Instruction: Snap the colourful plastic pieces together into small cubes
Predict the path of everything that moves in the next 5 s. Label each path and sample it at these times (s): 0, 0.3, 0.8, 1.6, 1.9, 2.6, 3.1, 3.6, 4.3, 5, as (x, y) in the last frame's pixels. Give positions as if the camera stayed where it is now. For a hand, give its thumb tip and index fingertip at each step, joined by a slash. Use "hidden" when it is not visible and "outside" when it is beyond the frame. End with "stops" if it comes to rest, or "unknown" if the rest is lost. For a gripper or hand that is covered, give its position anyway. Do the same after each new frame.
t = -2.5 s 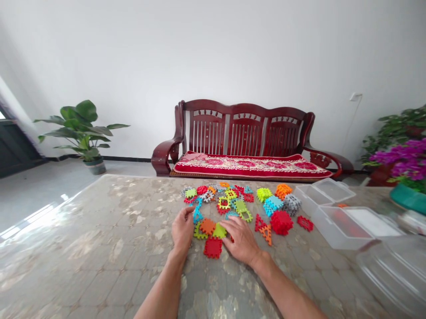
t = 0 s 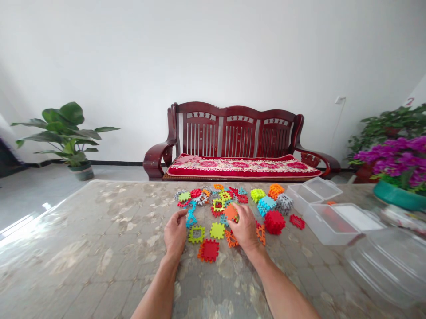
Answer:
solid red square piece: (210, 251) (210, 251) (210, 251) (210, 251) (209, 250) (218, 231) (224, 225) hidden hidden hidden
orange square frame piece: (200, 252) (200, 252) (200, 252) (200, 252) (201, 252) (211, 232) (210, 238) (209, 240) (219, 231) (218, 241)
right hand: (232, 218)/(232, 204) (234, 218)/(234, 204) (231, 219)/(232, 205) (228, 220)/(227, 210) (205, 267)/(201, 238) (219, 231)/(211, 226) (228, 221)/(221, 213) (208, 249)/(205, 238) (215, 234)/(214, 223) (219, 235)/(212, 220)

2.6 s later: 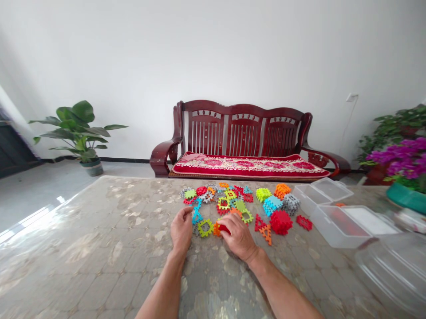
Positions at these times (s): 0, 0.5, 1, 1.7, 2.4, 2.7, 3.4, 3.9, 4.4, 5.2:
solid red square piece: (224, 229) (230, 223) hidden hidden hidden hidden hidden hidden hidden (236, 219)
orange square frame piece: (217, 229) (216, 236) (215, 238) (225, 229) (223, 239) (223, 235) (222, 229) (222, 226) (221, 224) (285, 178)
right hand: (225, 228)/(216, 224) (234, 219)/(227, 211) (214, 247)/(211, 235) (221, 232)/(219, 221) (224, 233)/(217, 218) (220, 242)/(216, 225) (220, 237)/(220, 215) (222, 233)/(221, 215) (222, 231)/(221, 214) (284, 182)/(287, 174)

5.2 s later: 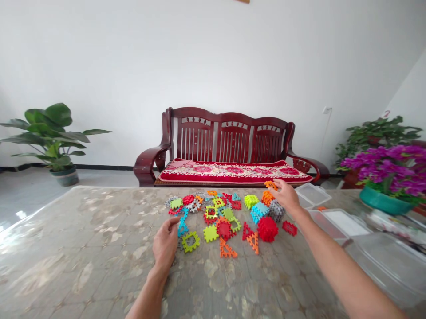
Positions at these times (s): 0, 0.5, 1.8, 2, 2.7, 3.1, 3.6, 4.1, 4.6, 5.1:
solid red square piece: (224, 229) (224, 229) (223, 226) (229, 234) (226, 231) (228, 231) (251, 215) (269, 220) (265, 222) (268, 225)
orange square frame piece: (271, 184) (271, 191) stops
right hand: (270, 189)/(273, 181) (272, 193)/(275, 185) (226, 233)/(224, 225) (233, 224)/(229, 226) (228, 235)/(227, 223) (229, 238)/(226, 222) (251, 220)/(251, 205) (271, 223)/(271, 206) (268, 216)/(268, 206) (235, 228)/(231, 216)

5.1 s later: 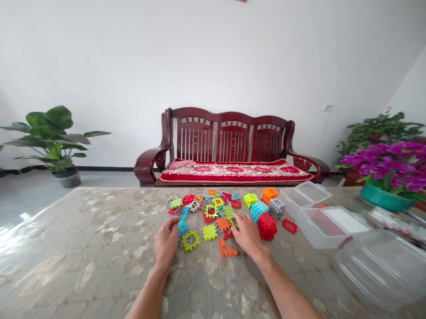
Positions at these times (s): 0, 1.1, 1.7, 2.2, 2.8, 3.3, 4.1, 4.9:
lime square frame piece: (211, 211) (211, 211) (211, 211) (211, 211) (215, 214) (216, 213) (235, 196) (249, 197)
right hand: (235, 227)/(231, 215) (233, 217)/(229, 208) (235, 216)/(230, 206) (214, 218)/(211, 202) (223, 213)/(220, 205) (217, 219)/(217, 208) (236, 199)/(241, 196) (249, 198)/(256, 197)

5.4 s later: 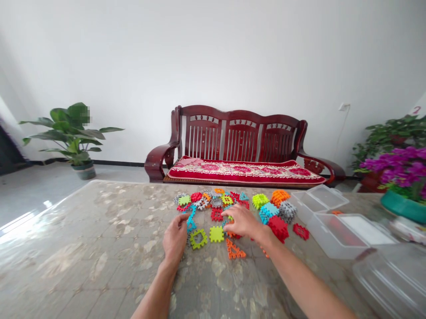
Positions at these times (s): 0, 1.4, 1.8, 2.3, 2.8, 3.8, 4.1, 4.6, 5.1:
solid lime square piece: (216, 234) (229, 214) (227, 215) (225, 215) (240, 196) (261, 198) stops
lime rectangular frame piece: (247, 220) (247, 220) (247, 220) (247, 220) (247, 220) (247, 220) (244, 221) (240, 221) (238, 225)
right hand: (225, 228)/(222, 216) (233, 215)/(233, 209) (228, 218)/(227, 213) (223, 221)/(227, 213) (238, 201)/(239, 191) (244, 207)/(244, 198) (240, 224)/(239, 212) (246, 229)/(241, 215) (247, 229)/(242, 214)

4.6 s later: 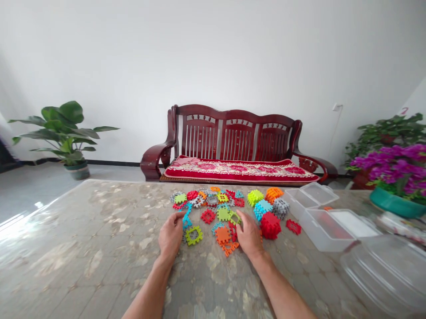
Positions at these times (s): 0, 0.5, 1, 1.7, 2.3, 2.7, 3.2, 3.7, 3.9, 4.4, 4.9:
right hand: (240, 225)/(236, 211) (242, 226)/(237, 211) (242, 224)/(238, 208) (234, 221)/(233, 213) (241, 216)/(237, 211) (239, 224)/(231, 218) (238, 227)/(232, 217) (238, 223)/(232, 217) (239, 223)/(233, 217) (240, 222)/(233, 217) (235, 226)/(229, 222)

